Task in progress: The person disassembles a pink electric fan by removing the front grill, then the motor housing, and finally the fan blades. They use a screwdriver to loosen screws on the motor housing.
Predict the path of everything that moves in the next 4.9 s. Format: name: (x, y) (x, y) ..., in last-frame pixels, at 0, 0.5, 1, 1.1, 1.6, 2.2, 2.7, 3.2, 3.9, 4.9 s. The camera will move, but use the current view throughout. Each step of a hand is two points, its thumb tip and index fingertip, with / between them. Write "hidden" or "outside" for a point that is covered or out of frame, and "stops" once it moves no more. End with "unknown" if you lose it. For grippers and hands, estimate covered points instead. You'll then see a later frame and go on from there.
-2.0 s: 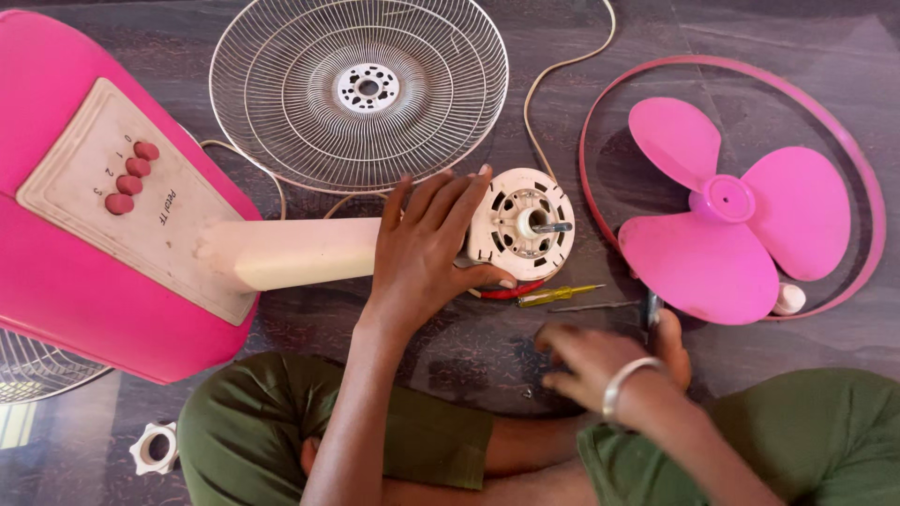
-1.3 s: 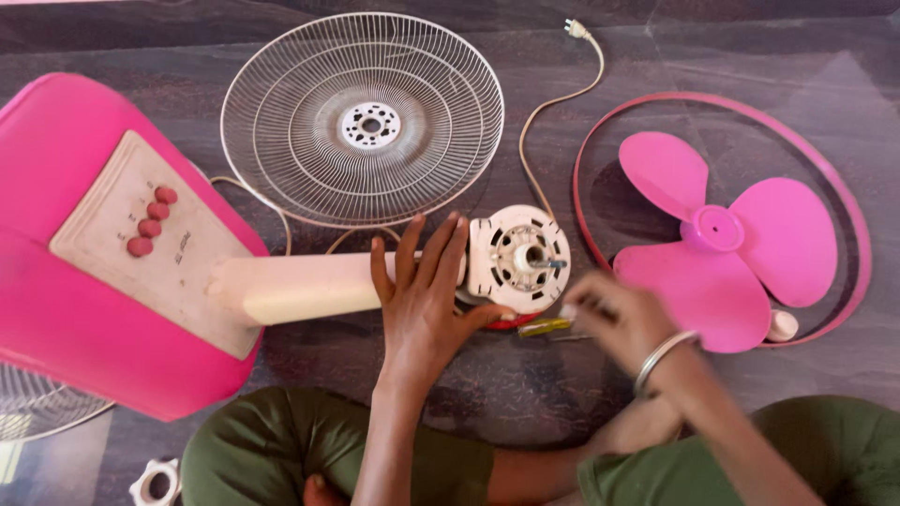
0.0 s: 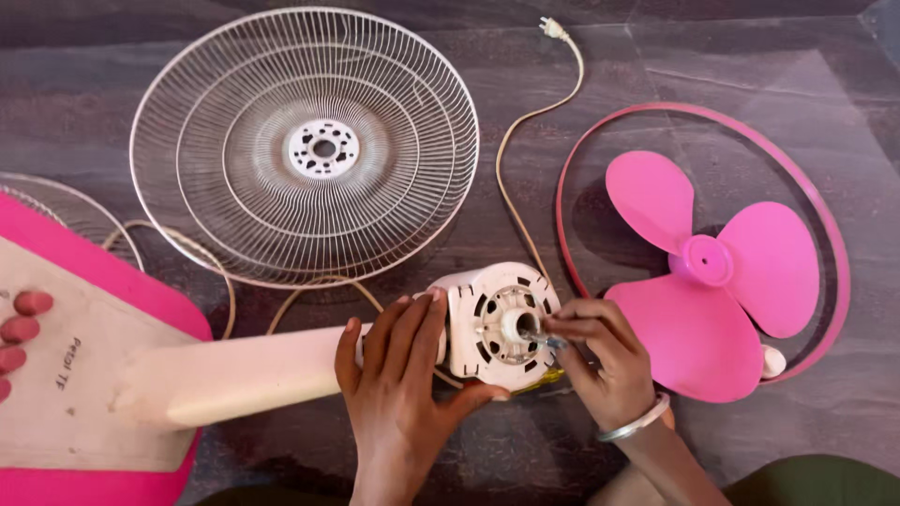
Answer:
yellow screwdriver: (548, 377) (548, 377) (520, 398) (543, 388) (623, 314) (621, 313) (613, 308) (607, 313) stops
right hand: (560, 339)/(555, 320) (579, 334)/(577, 316) (542, 405)/(531, 392) (563, 393)/(556, 373) (641, 323)/(683, 276) (631, 326)/(672, 279) (634, 315)/(667, 274) (634, 330)/(650, 278) (604, 307)/(647, 228) (597, 324)/(629, 253)

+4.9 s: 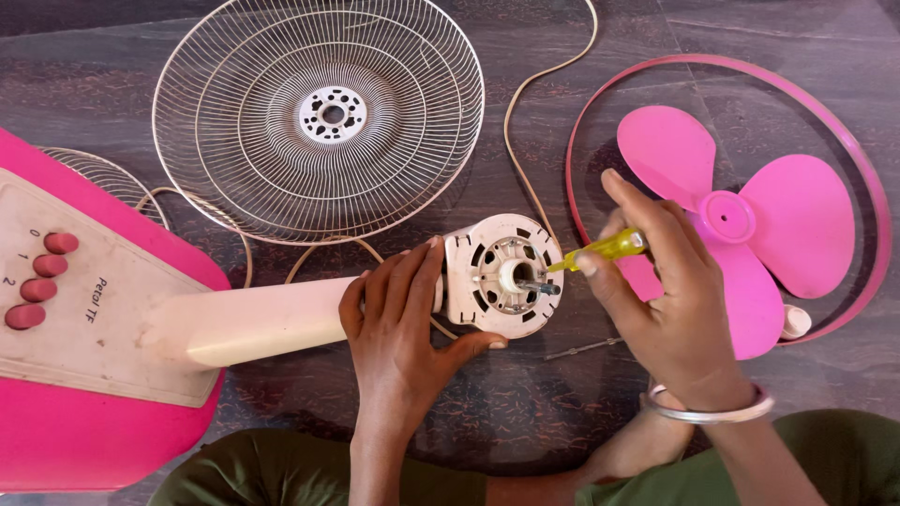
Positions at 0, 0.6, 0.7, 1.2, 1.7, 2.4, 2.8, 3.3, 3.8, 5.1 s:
yellow screwdriver: (593, 253) (586, 252) (591, 252) (601, 244) (603, 237) (612, 265) (591, 279) (582, 282) (578, 285) (558, 345)
right hand: (584, 265)/(613, 191) (590, 264)/(610, 201) (592, 260)/(621, 211) (593, 252)/(624, 204) (594, 243)/(621, 189) (573, 275)/(575, 241) (571, 293)/(560, 261) (571, 291)/(557, 262) (565, 297)/(559, 268) (543, 365)/(542, 347)

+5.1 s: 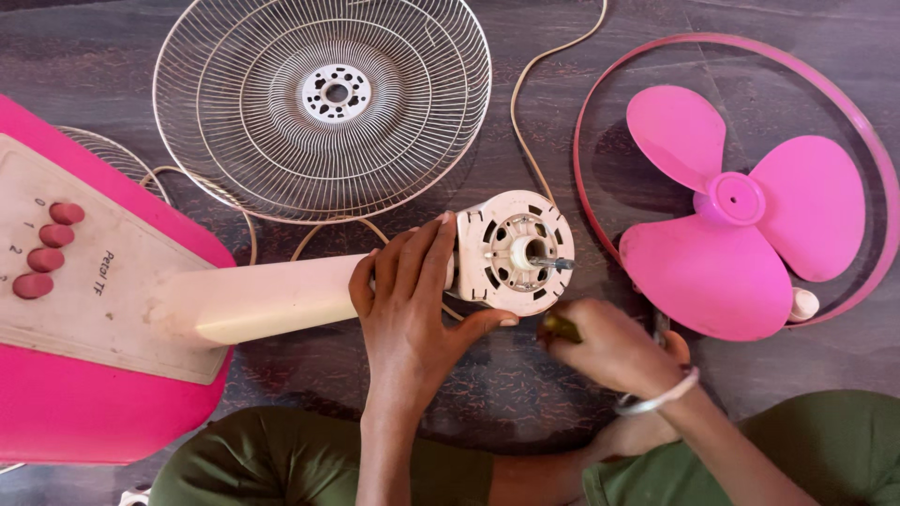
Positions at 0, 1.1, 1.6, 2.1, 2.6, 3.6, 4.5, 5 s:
yellow screwdriver: (561, 327) (649, 245) (604, 267) (601, 270) (603, 271) (585, 276) stops
left hand: (516, 324)/(442, 223) (516, 326)/(445, 223) (517, 318)/(482, 230) stops
right hand: (546, 348)/(544, 330) (653, 235)/(682, 174) (620, 264)/(633, 220) (613, 269)/(626, 226) (610, 278)/(621, 226) (604, 295)/(641, 247) (604, 288)/(630, 259) (600, 291)/(631, 262)

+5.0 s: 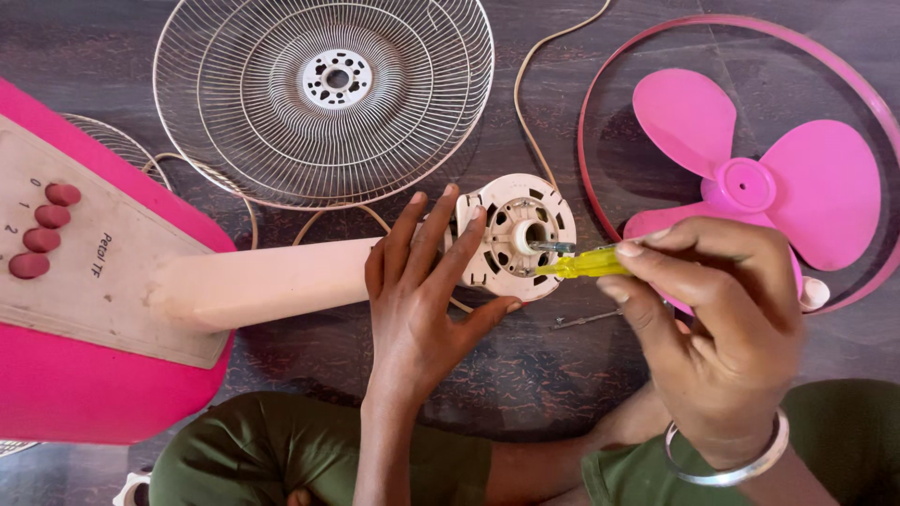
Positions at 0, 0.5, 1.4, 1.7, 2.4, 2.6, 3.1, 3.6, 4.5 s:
right hand: (602, 280)/(635, 250) (606, 276)/(632, 250) (603, 277)/(625, 251) (603, 273)/(632, 258) (609, 284)/(638, 259) (620, 277)/(642, 256) (629, 276)/(664, 247) (627, 274)/(659, 238) (605, 272)/(631, 252)

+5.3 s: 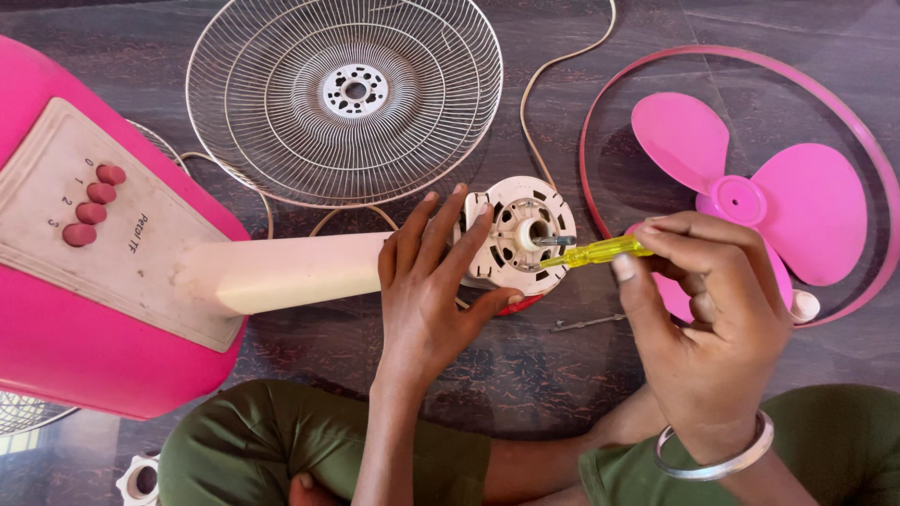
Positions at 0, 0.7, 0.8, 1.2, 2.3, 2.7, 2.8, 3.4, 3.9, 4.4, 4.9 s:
right hand: (627, 260)/(647, 236) (612, 260)/(635, 240) (614, 264)/(634, 238) (605, 266)/(626, 249) (602, 267)/(623, 253) (616, 256)/(630, 239) (613, 265)/(628, 244) (610, 269)/(630, 243) (617, 261)/(634, 235) (619, 261)/(636, 235) (622, 261)/(636, 244)

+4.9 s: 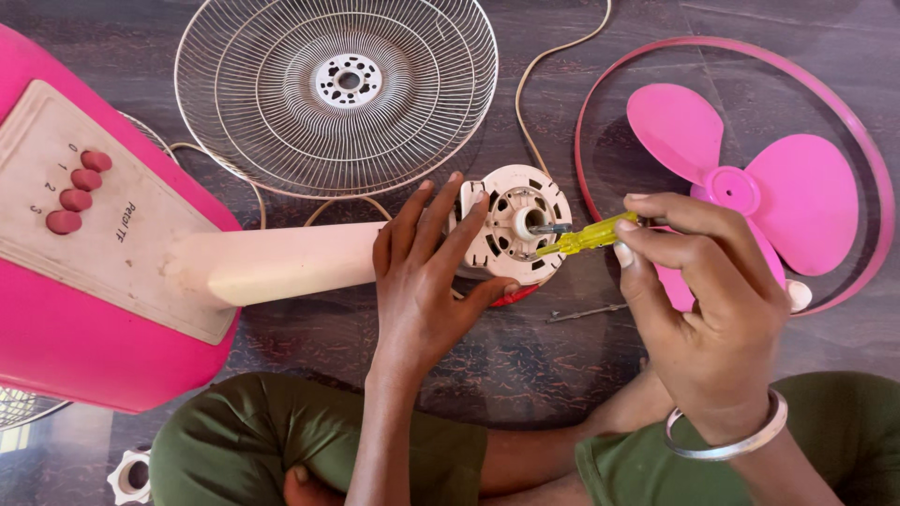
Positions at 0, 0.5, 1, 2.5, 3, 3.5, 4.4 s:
yellow screwdriver: (581, 239) (580, 241) (581, 243) (587, 248) (656, 270) (580, 276) hidden
right hand: (621, 250)/(635, 233) (622, 247)/(634, 222) (624, 252)/(640, 225) (601, 259)/(621, 223) (681, 231)/(674, 202) (543, 271)/(542, 255) (531, 274)/(541, 265)

